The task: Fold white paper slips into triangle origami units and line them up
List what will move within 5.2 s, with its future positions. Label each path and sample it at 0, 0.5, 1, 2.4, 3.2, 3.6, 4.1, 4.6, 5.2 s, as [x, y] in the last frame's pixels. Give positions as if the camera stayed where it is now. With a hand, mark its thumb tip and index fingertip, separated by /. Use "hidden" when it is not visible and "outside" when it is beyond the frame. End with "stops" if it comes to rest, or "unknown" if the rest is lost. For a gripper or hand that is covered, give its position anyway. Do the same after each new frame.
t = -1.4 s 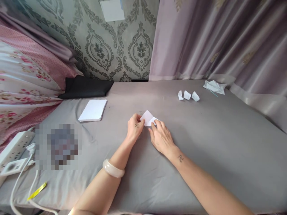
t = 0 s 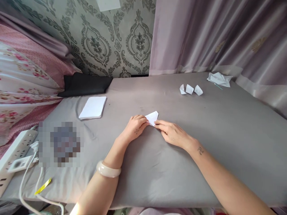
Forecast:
left hand: [148, 123]/[150, 125] [149, 119]/[149, 121] [149, 120]/[149, 122] [146, 116]/[143, 117] [157, 136]/[152, 125] [143, 126]/[139, 119] [151, 125]/[153, 126] [151, 123]/[149, 115] [151, 122]/[150, 117]
right hand: [163, 129]/[153, 128] [165, 130]/[154, 129] [166, 130]/[152, 127] [165, 128]/[152, 129] [164, 129]/[152, 129] [163, 130]/[152, 128] [155, 128]/[152, 129] [158, 120]/[155, 114] [158, 120]/[154, 116]

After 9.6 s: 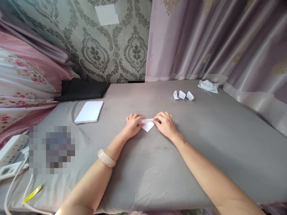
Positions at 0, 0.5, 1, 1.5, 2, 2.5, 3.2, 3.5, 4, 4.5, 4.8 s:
left hand: [143, 124]/[146, 120] [143, 123]/[145, 122] [142, 123]/[143, 124] [141, 124]/[144, 126] [140, 131]/[143, 129] [141, 131]/[141, 131] [142, 125]/[140, 123] [145, 126]/[146, 124] [147, 123]/[148, 123] [145, 124]/[145, 127] [143, 126]/[145, 127]
right hand: [154, 121]/[154, 121] [151, 123]/[148, 120] [148, 123]/[146, 124] [152, 126]/[149, 126] [151, 128]/[147, 123] [151, 128]/[150, 123] [154, 124]/[151, 116] [154, 125]/[151, 120] [155, 122]/[152, 124] [154, 125]/[152, 127] [154, 127]/[153, 129]

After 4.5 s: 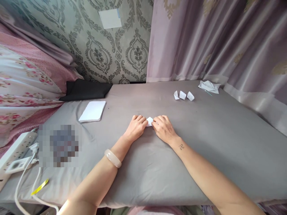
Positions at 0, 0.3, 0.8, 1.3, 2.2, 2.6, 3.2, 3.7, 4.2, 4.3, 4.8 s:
white folded paper slip: [150, 121] [150, 122] [150, 121] [150, 121] [150, 121] [149, 121] [150, 121] [150, 121] [150, 121] [150, 122] [150, 114]
left hand: [146, 123]/[146, 126] [144, 125]/[146, 126] [142, 123]/[142, 124] [142, 121]/[140, 125] [142, 122]/[141, 125] [142, 123]/[140, 123] [145, 127]/[148, 127] [141, 131]/[144, 131] [142, 129]/[141, 131] [143, 127]/[141, 129] [142, 118]/[144, 119]
right hand: [154, 124]/[153, 126] [155, 126]/[153, 128] [157, 122]/[156, 126] [157, 121]/[161, 126] [156, 121]/[160, 126] [157, 121]/[161, 126] [157, 127]/[151, 126] [148, 130]/[147, 123] [157, 128]/[158, 125] [159, 127]/[159, 126] [165, 114]/[162, 114]

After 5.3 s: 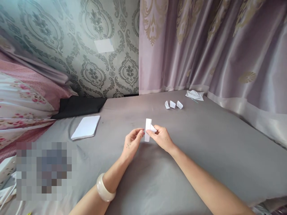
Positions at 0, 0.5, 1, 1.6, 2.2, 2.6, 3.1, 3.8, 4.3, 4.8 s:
white folded paper slip: [149, 128] [144, 135] [142, 130] [142, 130] [142, 130] [143, 131] [144, 132] [145, 131] [145, 138] [141, 137]
right hand: [147, 131]/[150, 135] [143, 137]/[144, 138] [147, 134]/[144, 132] [147, 135]/[141, 127] [145, 133]/[141, 129] [146, 131]/[143, 132] [146, 132]/[144, 133] [146, 131]/[144, 132] [146, 132]/[142, 134] [143, 133]/[142, 138]

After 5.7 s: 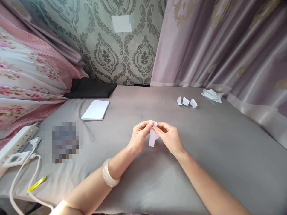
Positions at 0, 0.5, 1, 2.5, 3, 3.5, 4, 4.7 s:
white folded paper slip: [153, 134] [154, 135] [152, 137] [155, 139] [154, 139] [162, 138] [157, 122] [154, 124]
left hand: [154, 123]/[155, 124] [153, 124]/[155, 127] [152, 125]/[152, 129] [155, 125]/[153, 129] [155, 126]/[154, 128] [156, 131]/[160, 128] [158, 132]/[157, 134] [151, 121]/[152, 120]
right hand: [154, 126]/[153, 125] [156, 126]/[155, 125] [156, 128]/[152, 128] [154, 128]/[151, 130] [154, 128]/[153, 130] [157, 129]/[158, 132] [156, 128]/[155, 127] [153, 129]/[153, 131]

